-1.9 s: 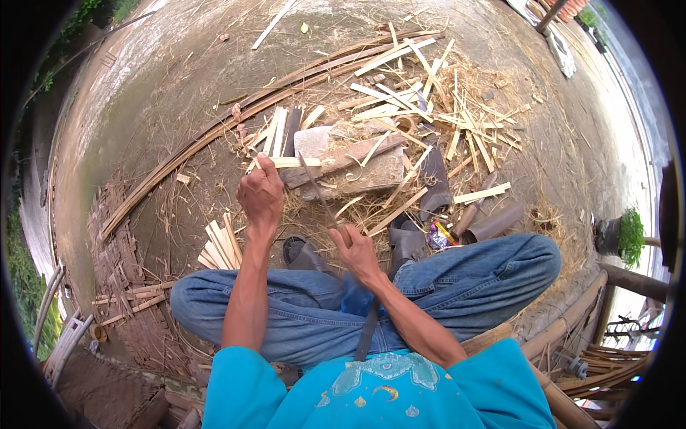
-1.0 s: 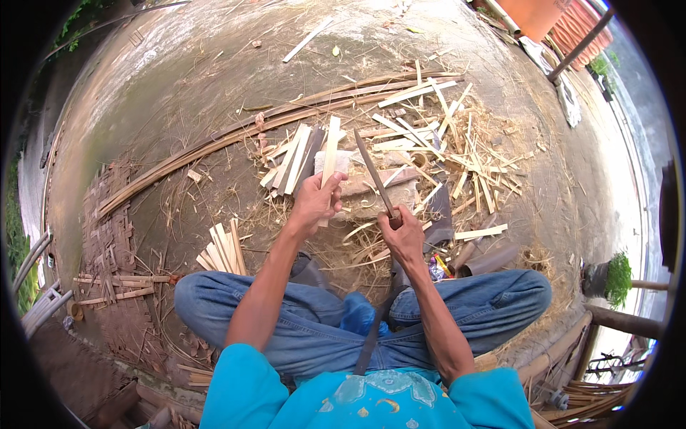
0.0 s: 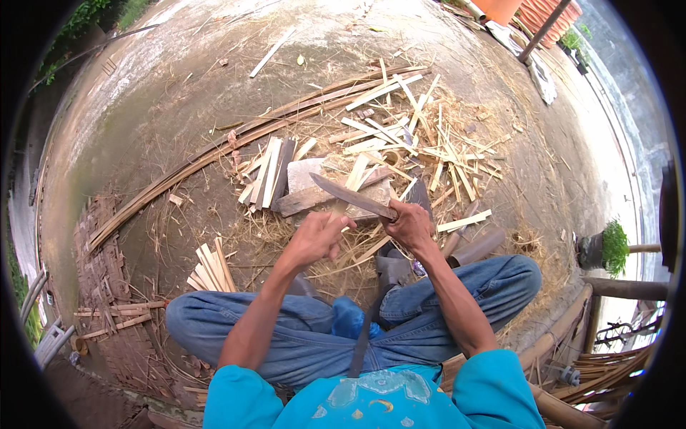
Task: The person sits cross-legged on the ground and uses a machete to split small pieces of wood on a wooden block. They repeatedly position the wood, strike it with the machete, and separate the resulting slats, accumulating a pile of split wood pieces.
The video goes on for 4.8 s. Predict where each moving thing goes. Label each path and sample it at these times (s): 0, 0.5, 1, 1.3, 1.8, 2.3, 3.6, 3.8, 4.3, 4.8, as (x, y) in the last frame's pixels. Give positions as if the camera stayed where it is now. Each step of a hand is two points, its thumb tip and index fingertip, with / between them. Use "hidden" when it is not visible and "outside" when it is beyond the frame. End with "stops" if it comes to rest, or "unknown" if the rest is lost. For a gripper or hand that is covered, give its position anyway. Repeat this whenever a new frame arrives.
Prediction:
machete: (361, 201) (409, 176) (359, 208) (422, 180) (427, 191) hidden (305, 226) (319, 220) (345, 226) (298, 239)
short pale bamboo slat: (350, 188) (345, 195) (338, 191) (333, 187) (189, 235) hidden (207, 257) stops
short pale bamboo slat: (464, 222) (464, 222) (464, 222) (464, 222) (464, 222) (464, 222) (289, 221) (276, 214) (272, 197) (277, 199)
left hand: (348, 220)/(352, 230) (337, 212)/(337, 219) (337, 214)/(339, 219) (332, 206)/(335, 202) (204, 236)/(199, 245) (247, 183)/(248, 180) (271, 195)/(277, 195) (271, 197)/(275, 195) (249, 194)/(249, 180) (262, 196)/(268, 212)
right hand: (387, 212)/(395, 212) (407, 202)/(410, 209) (382, 223)/(389, 221) (416, 203)/(420, 212) (419, 201)/(425, 211) (454, 224)/(454, 233) (312, 256)/(315, 253) (320, 256)/(323, 251) (337, 248)/(341, 254) (308, 260)/(312, 257)

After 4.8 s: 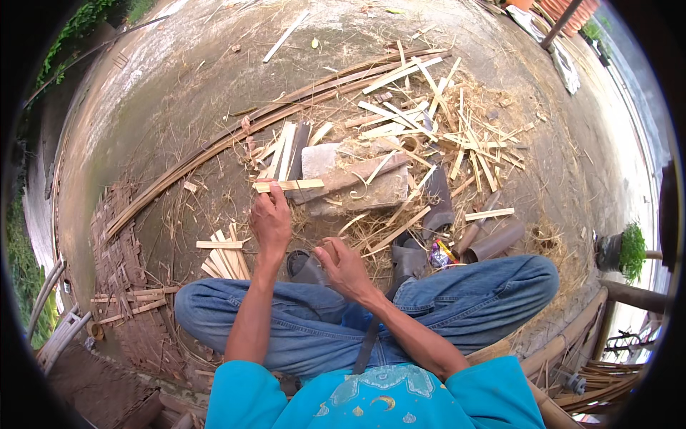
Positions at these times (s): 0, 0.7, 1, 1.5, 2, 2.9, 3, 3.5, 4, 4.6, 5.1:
machete: (311, 226) (332, 219) (329, 223) (315, 220) (341, 214) (339, 215) (333, 214) (345, 216) (348, 195) (386, 174) (374, 202)
short pale bamboo slat: (288, 186) (289, 183) (289, 184) (294, 182) (287, 184) (289, 188) (289, 184) (283, 175) (340, 167) (358, 183) (367, 186)
left hand: (273, 182)/(280, 198) (272, 179)/(280, 189) (273, 180)/(275, 184) (277, 177)/(281, 178) (272, 179)/(278, 176) (279, 181)/(280, 184) (281, 180)/(282, 181) (289, 174)/(297, 179) (333, 190)/(341, 197) (345, 206)/(347, 220) (351, 212)/(353, 226)
right hand: (320, 249)/(325, 245) (331, 244)/(342, 252) (337, 244)/(346, 252) (318, 237)/(325, 241) (345, 237)/(355, 244) (341, 239)/(352, 248) (343, 240)/(352, 249) (347, 240)/(360, 252) (368, 217)/(379, 216) (403, 203)/(410, 205) (397, 211)/(404, 211)

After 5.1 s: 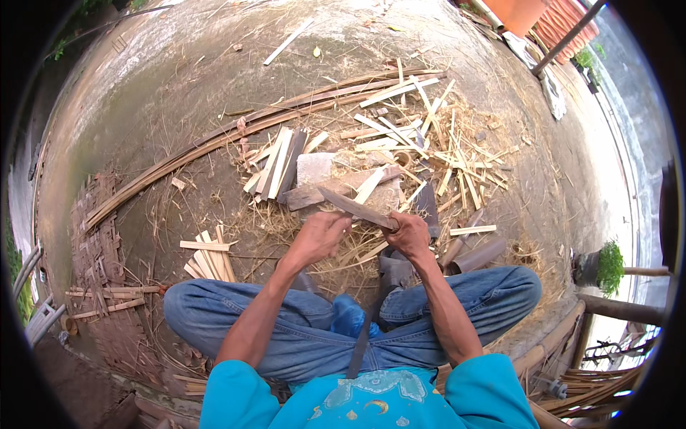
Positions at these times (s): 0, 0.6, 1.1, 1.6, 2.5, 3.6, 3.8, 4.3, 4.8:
machete: (366, 212) (415, 186) (406, 188) (407, 187) (354, 215) (317, 228) (325, 228) (333, 214) (335, 219)
short pale bamboo slat: (361, 196) (348, 196) (358, 195) (340, 184) (289, 186) (291, 187) (291, 188) (294, 182) (294, 183)
left hand: (348, 220)/(348, 234) (339, 217)/(338, 226) (339, 220)/(337, 229) (338, 213)/(340, 213) (270, 176)/(271, 174) (273, 183)/(275, 191) (271, 181)/(275, 189) (275, 177)/(274, 173) (276, 175)/(279, 174)
right hand: (387, 222)/(394, 223) (412, 208)/(416, 216) (406, 213)/(411, 219) (399, 215)/(402, 227) (343, 243)/(350, 247) (322, 249)/(325, 258) (327, 247)/(330, 259) (332, 242)/(330, 250) (335, 243)/(339, 252)

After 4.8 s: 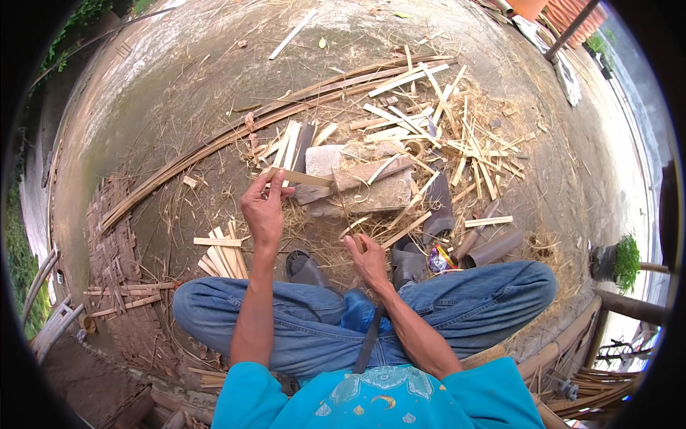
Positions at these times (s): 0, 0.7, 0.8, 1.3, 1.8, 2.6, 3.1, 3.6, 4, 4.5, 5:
machete: (344, 212) (314, 225) (334, 223) (333, 220) (362, 193) (394, 190) (377, 191) (405, 189) (439, 190) (482, 207) (496, 217)
short pale bamboo slat: (299, 178) (303, 188) (304, 187) (303, 183) (304, 188) (356, 193) (342, 198) (237, 250) (239, 244) stops
short pale bamboo slat: (489, 221) (489, 221) (489, 221) (489, 221) (489, 221) (489, 221) (489, 221) (489, 221) (489, 221) (489, 221) (490, 198)
left hand: (279, 171)/(283, 170) (279, 183)/(270, 161) (279, 182)/(269, 160) (280, 177)/(271, 155) (282, 178)/(282, 171) (316, 191)/(317, 201) (329, 192)/(338, 192) (226, 221)/(200, 213) (295, 220)/(290, 209) (296, 221)/(294, 210) (303, 220)/(299, 207)
right hand: (345, 237)/(350, 245) (326, 248)/(333, 253) (332, 246)/(340, 253) (338, 243)/(349, 256) (353, 228)/(367, 231) (373, 216)/(383, 221) (362, 224)/(369, 228) (385, 210)/(385, 212) (419, 202)/(422, 209) (463, 221)/(477, 225) (472, 218)/(482, 227)

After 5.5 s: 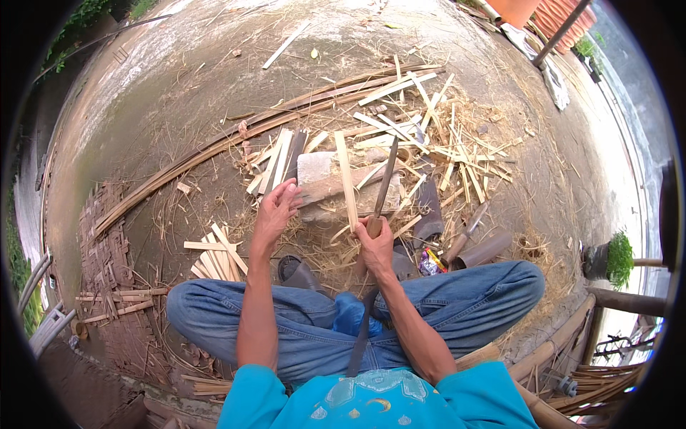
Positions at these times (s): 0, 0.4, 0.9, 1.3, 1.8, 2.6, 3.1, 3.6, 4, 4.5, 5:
machete: (382, 198) (337, 220) (345, 216) (310, 228) (317, 227) (322, 226) (325, 226) (342, 228) (341, 227) (317, 228) (309, 227)
short pale bamboo slat: (347, 180) (274, 194) (282, 187) (285, 190) (285, 188) (282, 186) (281, 186) (283, 185) stops
left hand: (294, 186)/(291, 181) (256, 178)/(255, 170) (255, 179)/(263, 181) (258, 182)/(263, 191) (258, 183)/(264, 192) (260, 179)/(267, 186) (262, 180)/(261, 179) (271, 175)/(272, 170) (258, 173)/(275, 187) (260, 183)/(279, 205) (260, 185)/(278, 207)
right hand: (357, 224)/(363, 222) (334, 255)/(340, 253) (341, 244)/(348, 247) (311, 254)/(316, 255) (316, 254)/(321, 257) (324, 248)/(332, 257) (327, 247)/(336, 260) (351, 237)/(334, 247) (347, 238)/(334, 249) (321, 250)/(327, 256) (322, 258)/(330, 258)

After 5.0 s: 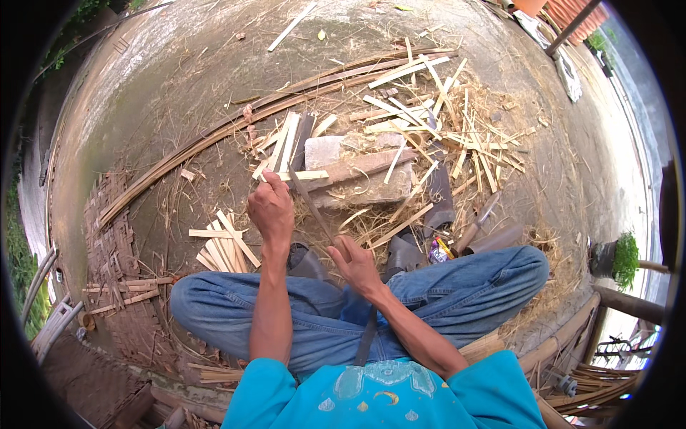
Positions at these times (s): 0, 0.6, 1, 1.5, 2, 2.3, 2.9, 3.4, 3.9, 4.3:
machete: (317, 214) (339, 210) (333, 214) (367, 204) (382, 130) (318, 147) (346, 199) (299, 186) (298, 182) (293, 190)
short pale bamboo slat: (294, 176) (292, 175) (293, 174) (298, 156) (353, 172) (327, 176) (289, 171) (294, 176) stops
left hand: (266, 171)/(284, 193) (266, 168)/(284, 190) (268, 169)/(284, 191) (248, 164)/(275, 171) (305, 175)/(291, 171) (328, 181)/(325, 166) (269, 164)/(274, 173) (276, 171)/(287, 192) (269, 169)/(281, 187) (268, 169)/(282, 191)
right hand: (330, 246)/(338, 246) (342, 234)/(349, 243) (341, 240)/(350, 251) (361, 221)/(353, 229) (349, 167)/(363, 165) (327, 194)/(343, 180) (343, 225)/(346, 238) (309, 219)/(316, 240) (307, 216)/(311, 233) (307, 223)/(316, 237)

